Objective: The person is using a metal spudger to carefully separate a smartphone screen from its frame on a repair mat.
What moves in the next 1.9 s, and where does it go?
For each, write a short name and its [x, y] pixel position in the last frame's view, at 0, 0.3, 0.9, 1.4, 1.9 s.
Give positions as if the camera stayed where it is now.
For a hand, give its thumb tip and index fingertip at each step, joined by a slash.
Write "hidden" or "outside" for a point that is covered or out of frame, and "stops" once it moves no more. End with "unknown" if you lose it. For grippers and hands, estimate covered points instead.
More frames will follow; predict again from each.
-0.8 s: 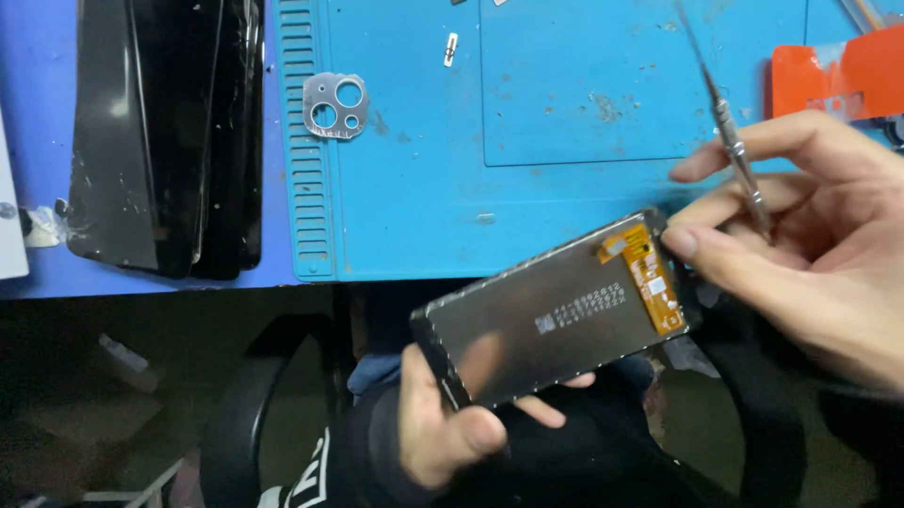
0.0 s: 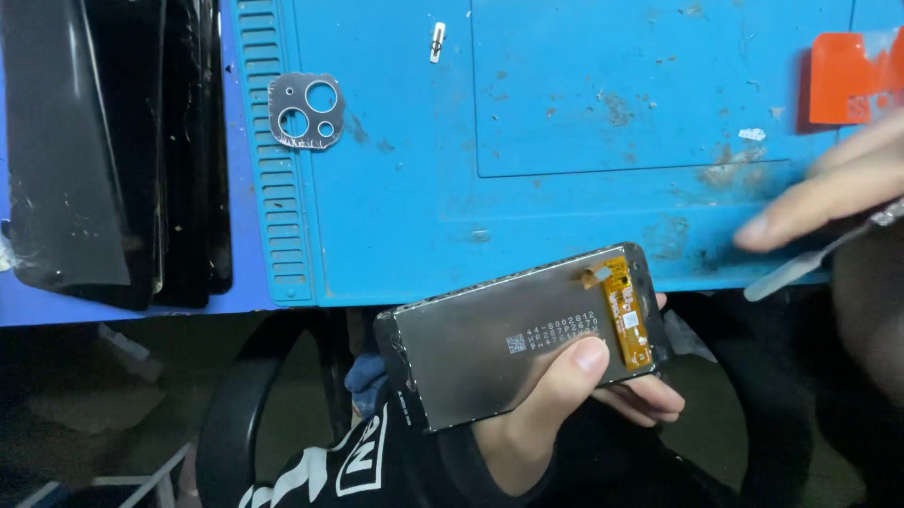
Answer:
black smartphone screen with orange flex cable: [520, 339] [535, 347] [549, 354] [545, 346] [542, 341]
metal spudger: [799, 197] [815, 223] [780, 290] [767, 286] [752, 277]
left hand: [587, 332]/[644, 307] [604, 336]/[655, 303] [621, 345]/[668, 308] [616, 341]/[664, 305] [611, 350]/[657, 326]

